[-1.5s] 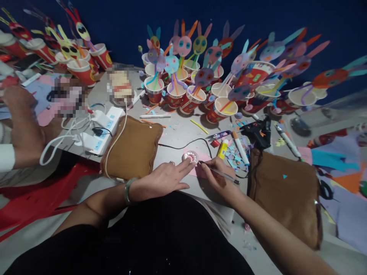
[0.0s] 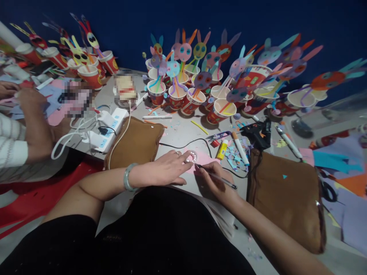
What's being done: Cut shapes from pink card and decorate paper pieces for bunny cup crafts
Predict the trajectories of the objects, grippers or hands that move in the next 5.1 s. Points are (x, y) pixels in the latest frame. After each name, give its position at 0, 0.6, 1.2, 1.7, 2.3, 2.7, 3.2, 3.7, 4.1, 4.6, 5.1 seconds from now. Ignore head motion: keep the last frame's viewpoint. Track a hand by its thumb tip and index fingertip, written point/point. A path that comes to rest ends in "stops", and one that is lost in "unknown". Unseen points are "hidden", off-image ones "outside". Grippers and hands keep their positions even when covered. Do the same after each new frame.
clear pen with black grip: (218, 176) (198, 190) (195, 187) (210, 186) (211, 185) (197, 187) (218, 180) (222, 154) (209, 140) (193, 134) (210, 157)
left hand: (185, 181)/(192, 165) (180, 164)/(198, 154) (178, 164)/(195, 159) (178, 164)/(193, 160) (179, 164)/(192, 161) (179, 164)/(193, 161) (178, 164)/(194, 161) (176, 165)/(193, 160) (176, 164)/(194, 159) (177, 164)/(190, 162) (175, 164)/(191, 160)
right hand: (200, 168)/(201, 170) (190, 178)/(182, 172) (191, 176)/(184, 169) (199, 177)/(196, 173) (199, 175)/(197, 171) (190, 176)/(184, 170) (203, 171)/(201, 169) (206, 151)/(208, 162) (198, 142)/(201, 149) (185, 142)/(188, 146) (197, 156)/(195, 148)

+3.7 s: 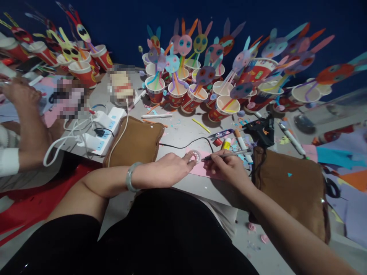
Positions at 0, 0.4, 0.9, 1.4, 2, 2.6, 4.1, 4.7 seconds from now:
clear pen with black grip: (227, 154) (213, 139) (195, 134) (214, 158) (206, 158) (243, 153) hidden (225, 152)
clear tape roll: (194, 157) (194, 157) (194, 157) (194, 157) (195, 156) (243, 141) hidden (291, 150)
left hand: (178, 167)/(195, 161) (178, 165)/(196, 160) (179, 166)/(193, 163) (177, 166)/(193, 161) (192, 185)/(195, 173) (186, 199)/(192, 173) (204, 199)/(208, 177) (205, 199)/(203, 176)
right hand: (210, 152)/(211, 162) (201, 142)/(204, 149) (186, 142)/(190, 147) (200, 157)/(198, 148) (195, 163)/(195, 148) (253, 143)/(247, 137) unknown

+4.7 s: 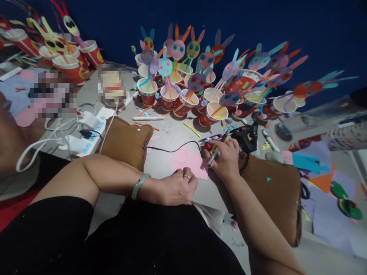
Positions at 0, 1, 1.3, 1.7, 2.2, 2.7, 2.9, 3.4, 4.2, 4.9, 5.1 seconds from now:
clear pen with black grip: (213, 157) (222, 157) (212, 161) (210, 160) (201, 160) (259, 144) (252, 145) (225, 161) (229, 158) (204, 162) (204, 163)
small red cap: (207, 146) (208, 152) (198, 154) (196, 155) (187, 156) (188, 157) stops
right hand: (205, 150)/(206, 144) (209, 151)/(208, 150) (200, 154)/(198, 152) (196, 158)/(197, 154) (189, 162)/(189, 153) (287, 144)/(254, 146) (291, 144)/(253, 149) (205, 158)/(211, 151) (210, 153)/(215, 147) (189, 166)/(189, 156) (188, 164)/(189, 156)

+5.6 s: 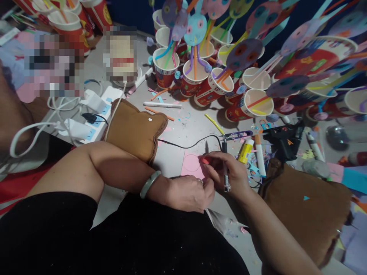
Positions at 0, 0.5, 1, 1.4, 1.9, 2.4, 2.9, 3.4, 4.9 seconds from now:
clear pen with black grip: (225, 168) (225, 167) (225, 167) (226, 167) (227, 166) (226, 165) (226, 165) (225, 164) (211, 135)
left hand: (210, 203)/(212, 185) (211, 198)/(207, 188) (207, 183)/(205, 174) (207, 184)/(204, 177) (207, 185)/(206, 176) (209, 184)/(208, 176) (207, 184)/(209, 175) (205, 185)/(211, 173) (205, 184)/(204, 178)
right hand: (205, 164)/(207, 155) (205, 163)/(207, 155) (206, 163)/(207, 155) (207, 163)/(208, 154) (208, 164)/(211, 153) (207, 163)/(210, 154) (207, 163)/(210, 154) (207, 163)/(209, 154) (199, 146)/(201, 151)

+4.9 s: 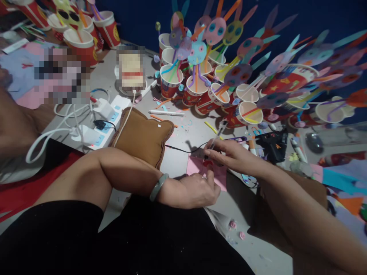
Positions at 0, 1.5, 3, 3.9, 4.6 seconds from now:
clear pen with black grip: (214, 141) (226, 148) (233, 187) (218, 193) (229, 190)
left hand: (210, 186)/(208, 181) (211, 187)/(209, 180) (208, 170)/(211, 169) stops
right hand: (204, 151)/(205, 155) (214, 154)/(214, 158) (216, 172)/(213, 172) (205, 176)/(203, 177) (213, 175)/(210, 173)

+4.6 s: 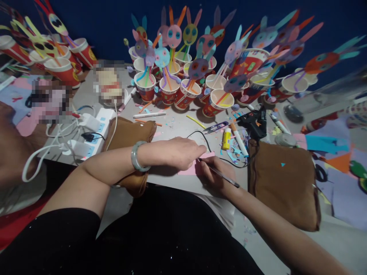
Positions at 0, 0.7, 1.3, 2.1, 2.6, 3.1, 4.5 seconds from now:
clear pen with black grip: (219, 173) (223, 142) (205, 135) (211, 159) (241, 148) (218, 166) (220, 167)
small red cap: hidden (196, 153) (195, 153) (207, 144) (215, 137) (203, 155) (201, 154)
left hand: (192, 158)/(196, 157) (195, 167)/(199, 167) (198, 175)/(200, 171) (200, 166)/(202, 159) (202, 178)/(203, 175) (195, 174)/(198, 170) (196, 175)/(199, 170)
right hand: (201, 163)/(200, 162) (202, 144)/(206, 149) (194, 141)/(200, 150) (199, 163)/(192, 153) (214, 140)/(217, 136) (203, 157)/(203, 154) (202, 156)/(200, 154)

